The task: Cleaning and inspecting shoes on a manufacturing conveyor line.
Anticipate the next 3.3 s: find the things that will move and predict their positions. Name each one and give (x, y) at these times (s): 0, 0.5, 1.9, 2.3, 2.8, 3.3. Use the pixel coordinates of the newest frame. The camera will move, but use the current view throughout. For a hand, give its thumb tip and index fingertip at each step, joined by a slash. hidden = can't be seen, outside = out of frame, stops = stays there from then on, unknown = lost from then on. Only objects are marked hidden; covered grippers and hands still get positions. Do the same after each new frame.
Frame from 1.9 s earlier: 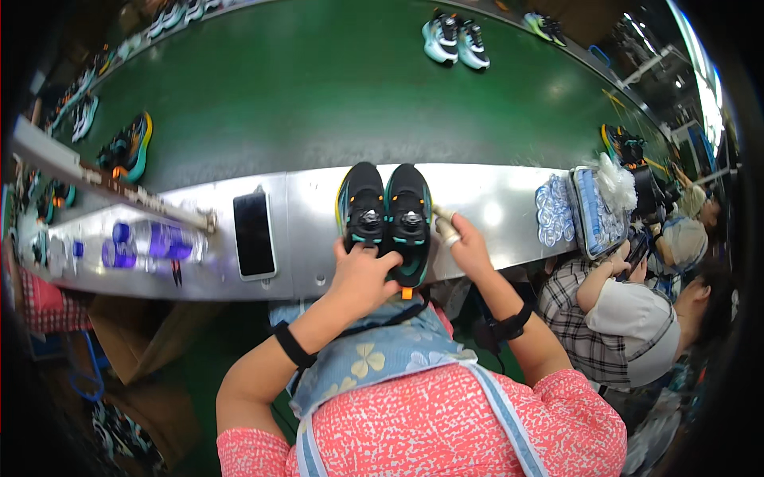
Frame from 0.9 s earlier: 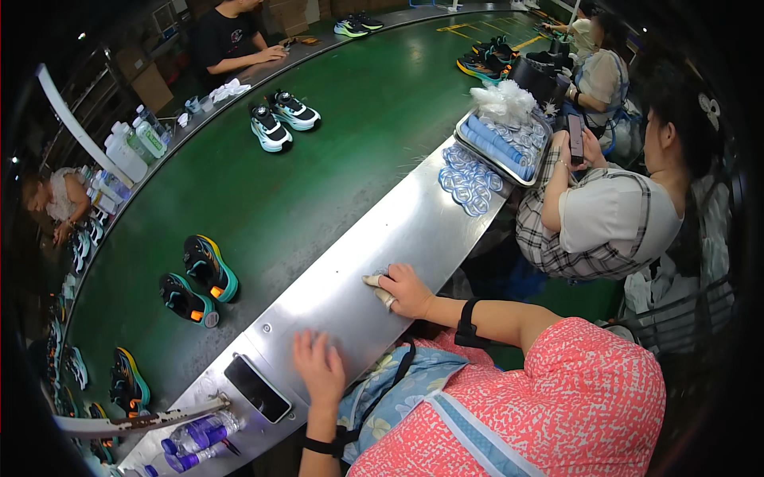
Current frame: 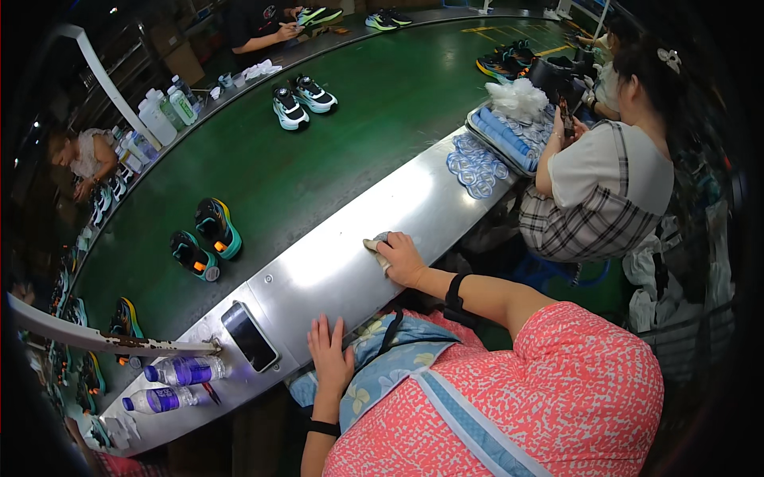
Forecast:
small grey cleaning cloth: (378, 244) (380, 246) (397, 240) (321, 246) (235, 293) (260, 330)
left hand: (348, 350)/(339, 321) (346, 350)/(341, 323) (359, 333)/(357, 312) (364, 330)/(354, 308) (339, 320)/(346, 310) (358, 329)/(359, 324)
right hand: (382, 258)/(369, 244) (386, 263)/(372, 247) (408, 248)/(392, 227) (321, 247)/(310, 246) (232, 297)/(220, 293) (263, 331)/(248, 336)

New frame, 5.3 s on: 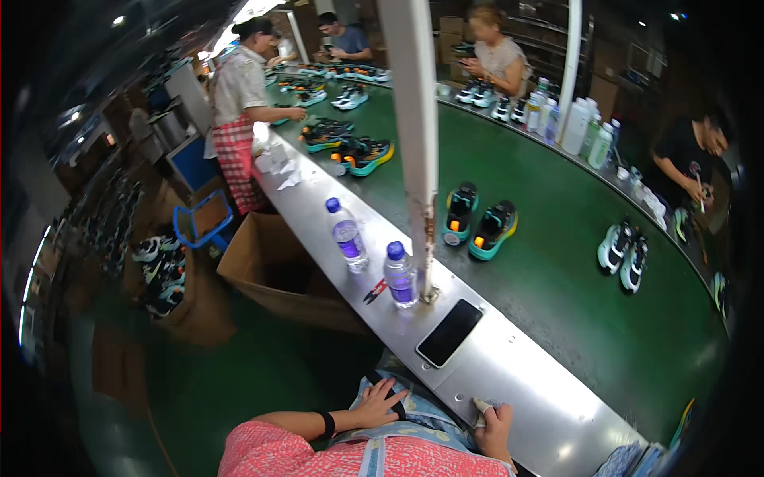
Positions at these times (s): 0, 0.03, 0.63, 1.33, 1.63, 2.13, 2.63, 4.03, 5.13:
left hand: (395, 416)/(406, 392) (396, 417)/(407, 392) (398, 416)/(408, 390) (367, 426)/(348, 415) (378, 419)/(350, 414) (383, 416)/(348, 412) unknown

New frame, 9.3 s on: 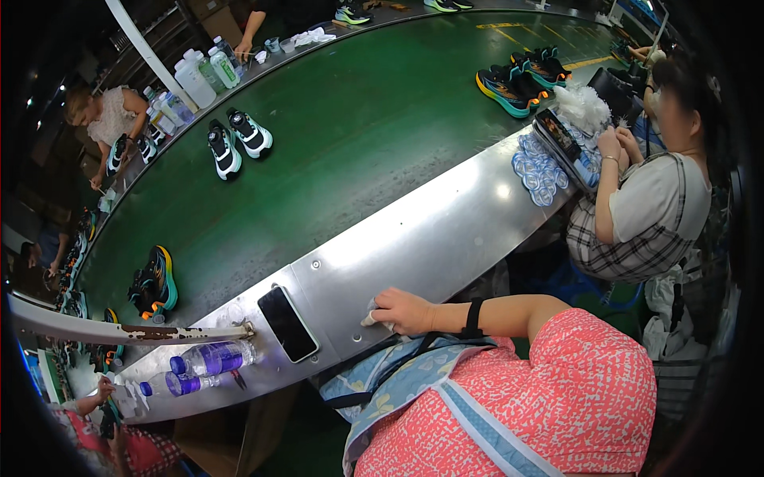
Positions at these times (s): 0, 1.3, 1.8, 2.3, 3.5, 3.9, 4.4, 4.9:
small grey cleaning cloth: (374, 314) (371, 313) (365, 314) (393, 208) (505, 98) (495, 49) (373, 151) (441, 107)
left hand: (353, 414)/(338, 417) (364, 409)/(351, 406) (355, 397)/(341, 390) (424, 320)/(418, 289) (435, 326)/(436, 302) (433, 327)/(435, 302) (431, 326)/(432, 302) (431, 320)/(431, 295)
right hand: (388, 324)/(374, 322) (385, 325)/(372, 323) (379, 328)/(368, 325) (396, 219)/(384, 216) (502, 102)/(511, 89) (491, 48)/(491, 43) (373, 158)/(369, 157) (439, 113)/(440, 103)

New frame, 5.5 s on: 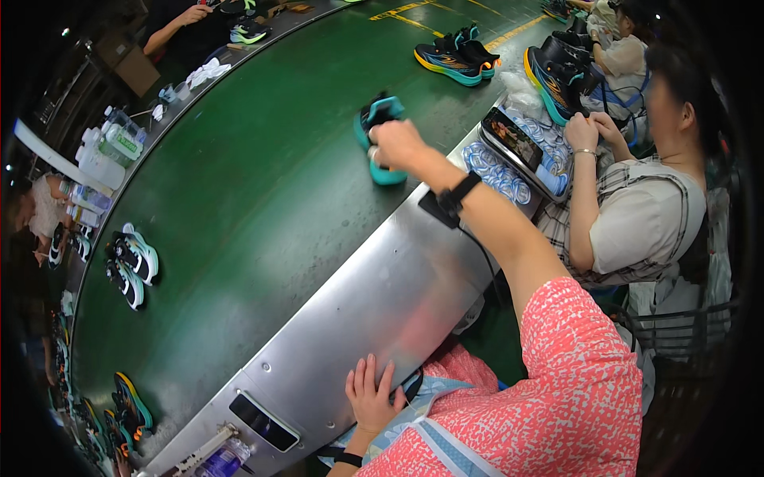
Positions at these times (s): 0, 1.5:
black sneaker with teal sole and orange tab: (382, 135) (350, 382)
small grey cleaning cloth: (375, 151) (327, 399)
left hand: (398, 388)/(390, 365) (335, 404)/(330, 388)
right hand: (379, 152)/(380, 149) (369, 413)/(325, 407)

